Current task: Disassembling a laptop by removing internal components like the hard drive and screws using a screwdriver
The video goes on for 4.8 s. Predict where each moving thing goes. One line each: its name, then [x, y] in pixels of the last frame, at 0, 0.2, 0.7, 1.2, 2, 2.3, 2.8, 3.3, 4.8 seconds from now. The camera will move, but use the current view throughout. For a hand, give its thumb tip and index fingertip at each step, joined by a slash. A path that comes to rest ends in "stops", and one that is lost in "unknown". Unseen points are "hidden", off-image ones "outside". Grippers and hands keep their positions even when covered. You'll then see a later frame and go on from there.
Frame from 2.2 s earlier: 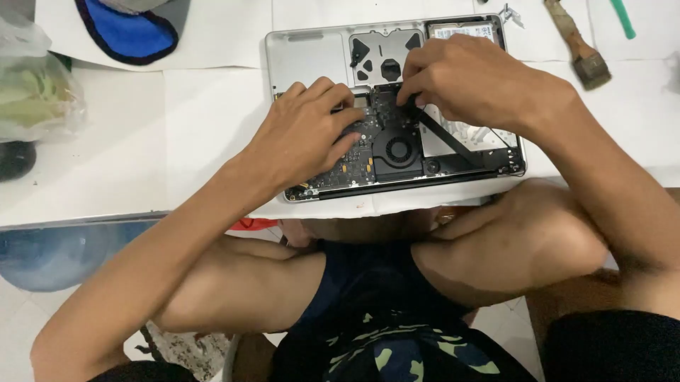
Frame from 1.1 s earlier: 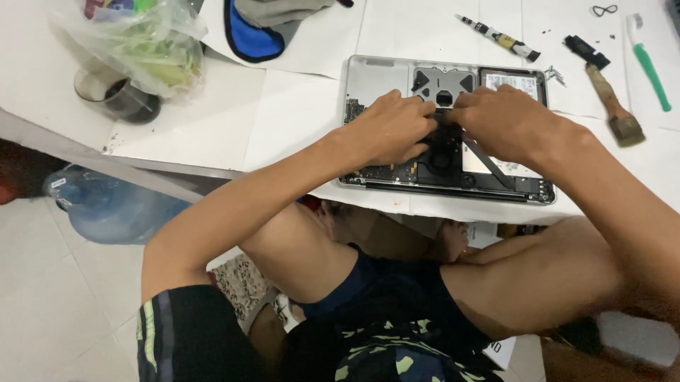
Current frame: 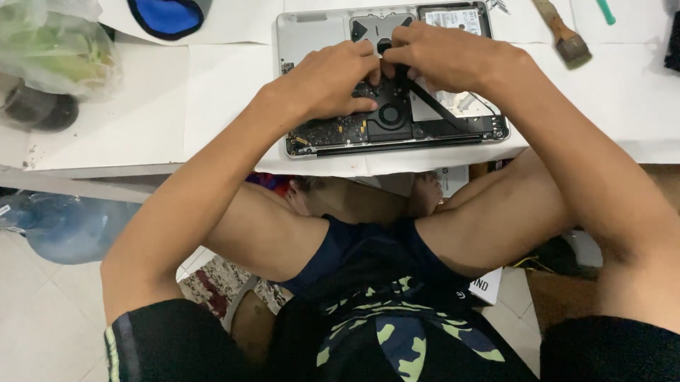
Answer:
right hand: [433, 77]/[392, 70] [425, 74]/[408, 80] [430, 67]/[395, 77] [426, 71]/[398, 75] [450, 71]/[397, 74] [426, 70]/[396, 76] [444, 68]/[401, 71] [444, 77]/[402, 74] [608, 56]/[584, 41]

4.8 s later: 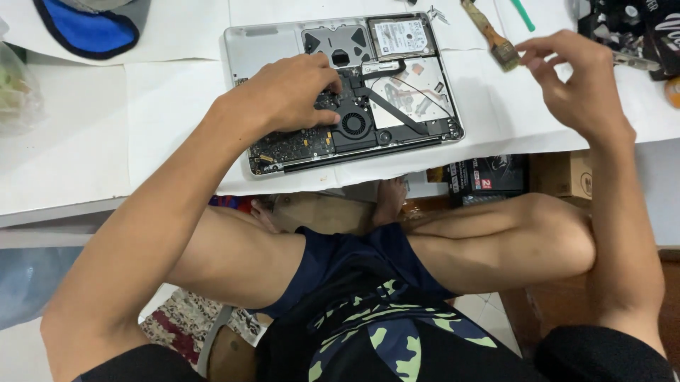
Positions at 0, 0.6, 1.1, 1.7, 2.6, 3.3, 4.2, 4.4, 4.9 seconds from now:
left hand: [337, 122]/[334, 93] [342, 122]/[337, 89] [338, 120]/[334, 89] [284, 56]/[274, 29] [272, 41]/[270, 35] [269, 38]/[263, 22] [274, 41]/[248, 9] [274, 42]/[253, 10] [281, 48]/[252, 2]
right hand: [537, 60]/[516, 48] [550, 40]/[537, 34] [534, 73]/[530, 67] [536, 37]/[535, 37] [532, 41]/[532, 39] [528, 46]/[533, 40] [525, 52]/[530, 44] [513, 60]/[519, 54] [462, 103]/[459, 69]

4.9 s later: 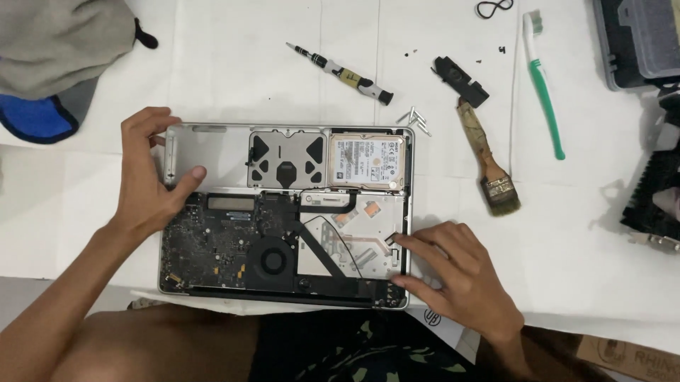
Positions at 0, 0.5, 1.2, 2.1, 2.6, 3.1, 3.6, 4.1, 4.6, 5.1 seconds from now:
precision screwdriver with yellow label: [343, 74] [343, 74] [343, 74] [323, 63] [323, 61] [319, 61] [323, 65] [325, 67] [320, 67] [334, 95]
bunch of silver screwdriver bits: [414, 120] [414, 120] [414, 120] [414, 120] [414, 120] [407, 123] [401, 126] [409, 124] [415, 117] [415, 117]
left hand: [201, 168]/[173, 119] [197, 171]/[167, 115] [169, 156]/[167, 119] [262, 84]/[278, 64] [264, 90]/[274, 58] [261, 86]/[269, 71] [264, 86]/[270, 81] [271, 91]/[269, 82] [252, 63]/[262, 74] [264, 80]/[275, 83]
right hand: [391, 280]/[399, 240] [383, 286]/[394, 248] [382, 277]/[390, 246] [395, 204]/[398, 189] [413, 119]/[384, 96] [411, 137]/[376, 110] [395, 122]/[387, 109] [402, 126]/[383, 110] [385, 98]/[381, 53] [378, 108]/[380, 87]

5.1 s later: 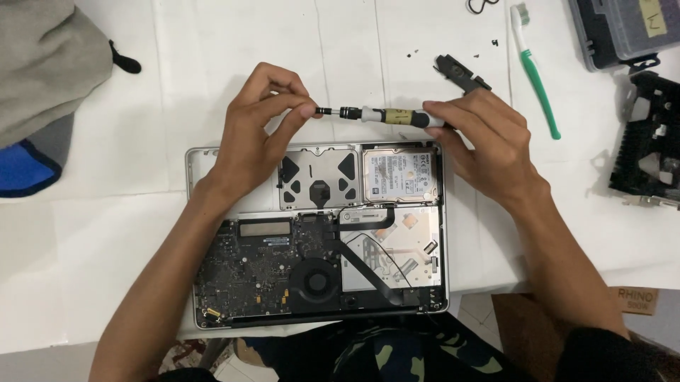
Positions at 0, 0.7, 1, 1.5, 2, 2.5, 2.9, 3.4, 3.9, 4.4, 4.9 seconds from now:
precision screwdriver with yellow label: [380, 115] [413, 90] [398, 86] [389, 87] [382, 92] stops
left hand: [312, 108]/[318, 108] [333, 147]/[331, 142] [331, 145]/[329, 143] [343, 148]/[336, 141] [342, 143]/[333, 143] [342, 138]/[337, 139] [338, 139]/[337, 142] [337, 141]/[339, 141] [339, 145]/[339, 139] [336, 147]/[336, 142] [334, 150]/[339, 142]
right hand: [429, 125]/[430, 105] [446, 98]/[452, 83] [432, 86]/[433, 69] [423, 128]/[389, 123] [427, 137]/[388, 136] [410, 148]/[392, 131] [400, 163]/[384, 146] [392, 152]/[385, 145] [394, 160]/[383, 152] [397, 157]/[369, 147] [399, 134]/[394, 128]

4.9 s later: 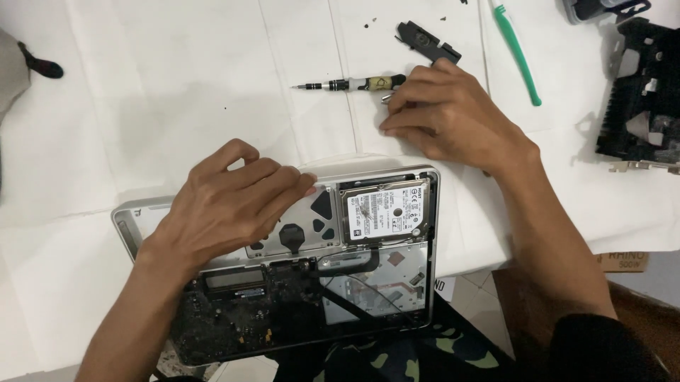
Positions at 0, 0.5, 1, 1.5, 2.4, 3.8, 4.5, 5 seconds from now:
precision screwdriver with yellow label: [354, 84] [354, 84] [354, 84] [354, 84] [381, 89] [382, 192] [389, 184] [415, 75]
left hand: [303, 186]/[309, 176] [309, 190]/[305, 185] [314, 199]/[309, 192] [302, 207]/[298, 193] [326, 125]/[314, 111] outside/[363, 303] [354, 356]/[389, 278] [237, 194]/[246, 173]
right hand: [387, 134]/[380, 130] [456, 104]/[428, 107] [467, 142]/[442, 139] [444, 149]/[421, 142] [453, 131]/[431, 129] [439, 292]/[410, 245] [455, 285]/[410, 244] [465, 144]/[448, 128]

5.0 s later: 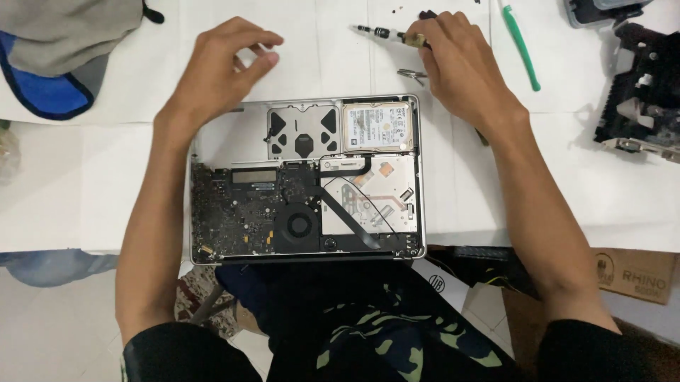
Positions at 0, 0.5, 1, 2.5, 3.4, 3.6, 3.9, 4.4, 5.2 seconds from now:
left hand: [275, 57]/[283, 45] [247, 62]/[255, 51] [246, 63]/[255, 51] [246, 64]/[255, 55] [277, 102]/[269, 99] [280, 111]/[270, 99] [284, 97]/[267, 97] stops
right hand: [428, 50]/[413, 35] [443, 82]/[403, 70] [443, 85]/[391, 76] [416, 89]/[391, 65] [423, 64]/[409, 58] [412, 76]/[398, 68] [416, 71]/[398, 65] [410, 81]/[392, 54] [406, 51]/[389, 47]

